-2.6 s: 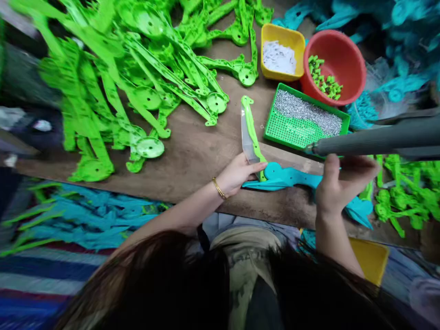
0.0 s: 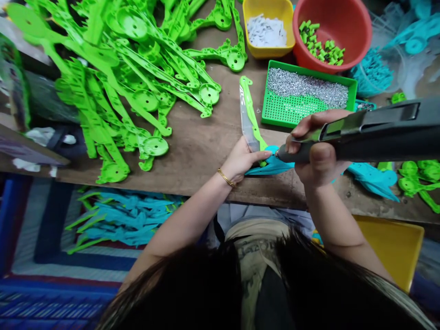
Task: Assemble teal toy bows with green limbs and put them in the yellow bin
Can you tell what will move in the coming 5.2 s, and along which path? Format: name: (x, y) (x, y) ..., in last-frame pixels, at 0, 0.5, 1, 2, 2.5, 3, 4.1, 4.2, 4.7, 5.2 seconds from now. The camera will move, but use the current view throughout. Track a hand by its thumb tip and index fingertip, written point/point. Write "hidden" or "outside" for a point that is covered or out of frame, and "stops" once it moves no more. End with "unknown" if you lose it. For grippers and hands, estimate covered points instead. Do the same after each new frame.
grey electric screwdriver: (375, 136) hidden hidden (363, 135) (364, 153) (377, 116) (373, 59) (425, 47) (375, 126) (363, 117)
teal toy bow with green limbs: (287, 162) (283, 166) (284, 165) (288, 165) (286, 166) (301, 160) (309, 148) (318, 150) (286, 163) (283, 161)
left hand: (276, 154)/(264, 139) (276, 157)/(263, 138) (275, 156)/(264, 139) (279, 152)/(269, 141) (278, 150)/(268, 140) (277, 148)/(266, 143) (271, 145)/(265, 142) stops

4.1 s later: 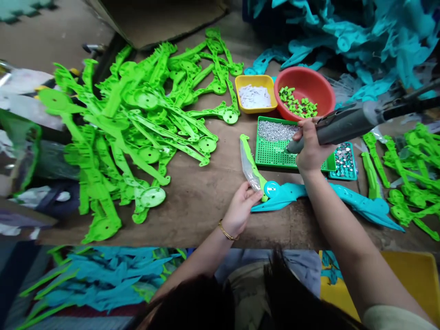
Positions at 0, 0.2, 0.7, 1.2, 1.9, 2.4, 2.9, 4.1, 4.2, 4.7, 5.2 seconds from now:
grey electric screwdriver: (340, 126) (374, 132) (349, 195) (341, 182) (353, 126) (361, 247) (333, 231) (395, 139) (402, 169) (374, 186) (372, 139)
teal toy bow with green limbs: (302, 191) (311, 193) (283, 206) (280, 204) (310, 189) (315, 188) (324, 193) (316, 189) (319, 190) (294, 190) (314, 197)
left hand: (268, 191)/(262, 184) (267, 189)/(261, 184) (267, 190)/(262, 184) (265, 191)/(258, 187) (261, 206)/(250, 198) (260, 206)/(247, 195) (260, 207)/(249, 196) (262, 202)/(255, 193) (276, 202)/(269, 188) (293, 198)/(284, 181) (291, 207)/(282, 184)
right hand: (309, 118)/(312, 119) (335, 125)/(337, 124) (289, 199)/(298, 181) (300, 192)/(299, 172) (327, 119)/(326, 120) (296, 246)/(307, 212) (277, 231)/(288, 210) (356, 133)/(353, 127) (370, 161)/(371, 149) (318, 188)/(326, 176) (336, 131)/(342, 129)

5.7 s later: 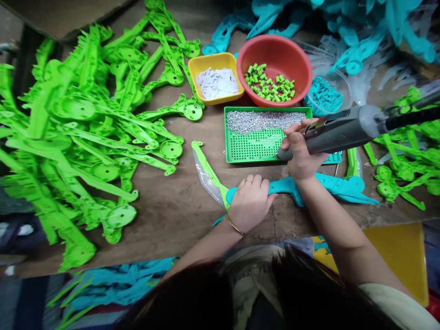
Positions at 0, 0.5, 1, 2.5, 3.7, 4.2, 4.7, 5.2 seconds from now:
grey electric screwdriver: (337, 132) (353, 139) (375, 148) (372, 148) hidden (386, 217) (407, 129) (341, 107)
teal toy bow with green limbs: (293, 188) (282, 186) (291, 185) (289, 186) (290, 185) (289, 186) (276, 191) (282, 182)
left hand: (274, 194)/(265, 189) (275, 193)/(268, 185) (265, 192)/(257, 183) (294, 204)/(278, 173) (294, 207)/(278, 171) (296, 204)/(277, 172) (286, 209)/(272, 172) (289, 187)/(277, 175)

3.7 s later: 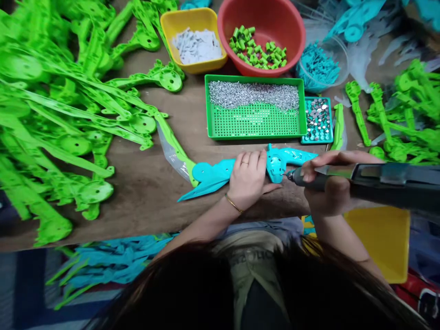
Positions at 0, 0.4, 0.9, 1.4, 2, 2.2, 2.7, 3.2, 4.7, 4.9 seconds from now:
grey electric screwdriver: hidden (366, 187) (402, 81) (331, 72) (385, 130) (363, 134) (349, 120) (319, 69) (427, 114) (394, 83)
teal toy bow with green limbs: (276, 165) (276, 166) (262, 170) (269, 163) (270, 161) (270, 161) (270, 162) (272, 161) (256, 163) (257, 164)
left hand: (280, 188)/(265, 151) (282, 185)/(264, 152) (272, 190)/(257, 150) (276, 167)/(264, 155) (279, 166)/(266, 154) (278, 166)/(267, 153) (279, 166)/(265, 154) (278, 167)/(265, 155) (300, 180)/(300, 154) (314, 185)/(313, 150)

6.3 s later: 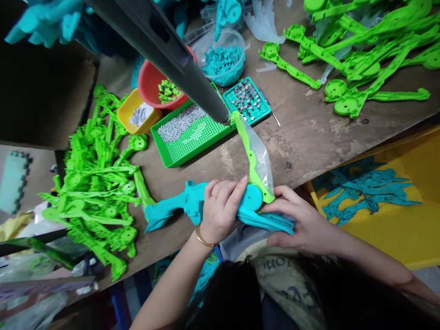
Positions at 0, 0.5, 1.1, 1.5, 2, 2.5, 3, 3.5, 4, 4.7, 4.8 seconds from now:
grey electric screwdriver: (158, 41) (158, 41) (158, 41) (158, 41) (114, 87) (189, 185) (199, 175) (116, 87) (164, 63) (208, 137) (234, 139)
teal toy bow with green limbs: (195, 202) (196, 198) (196, 196) (194, 198) (197, 195) (198, 195) (201, 194) (205, 187) (206, 187) (195, 188) (193, 189)
left hand: (249, 205)/(248, 177) (251, 194)/(253, 170) (255, 195)/(264, 200) (250, 199)/(259, 205) (249, 198)/(260, 203) (249, 197)/(259, 202) (244, 198)/(260, 204) (252, 188)/(258, 196) (243, 189)/(258, 195) (242, 186)/(253, 192) (242, 186)/(253, 192)
right hand: (267, 247)/(259, 215) (270, 203)/(271, 202) (270, 196)/(274, 198) (215, 100)/(226, 35) (146, 148)/(153, 107) (192, 200)/(190, 174) (197, 193)/(195, 175) (109, 117)/(130, 81) (150, 101)/(158, 85) (202, 162)/(204, 137) (214, 164)/(216, 140)

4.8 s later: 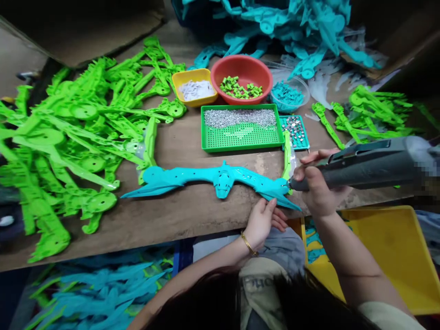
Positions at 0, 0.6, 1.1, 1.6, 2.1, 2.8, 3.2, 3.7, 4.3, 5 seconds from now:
grey electric screwdriver: (364, 165) (345, 134) (277, 78) (313, 91) (374, 213) (364, 187) (357, 170) (292, 71) (284, 84) (385, 177)
teal toy bow with green limbs: (223, 180) (225, 181) (227, 182) (226, 180) (226, 178) (226, 173) (230, 169) (223, 179) (226, 182) (224, 177)
left hand: (280, 196)/(276, 205) (280, 196)/(278, 206) (278, 197)/(279, 207) (278, 194)/(279, 205) (277, 196)/(279, 206) (276, 198)/(277, 207) (305, 203)/(307, 215) (293, 214)/(291, 203) (288, 216)/(289, 188) (290, 214)/(279, 182)
right hand: (300, 170)/(316, 156) (287, 149)/(303, 129) (242, 89)/(252, 92) (274, 94)/(279, 90) (313, 209)/(331, 194) unknown

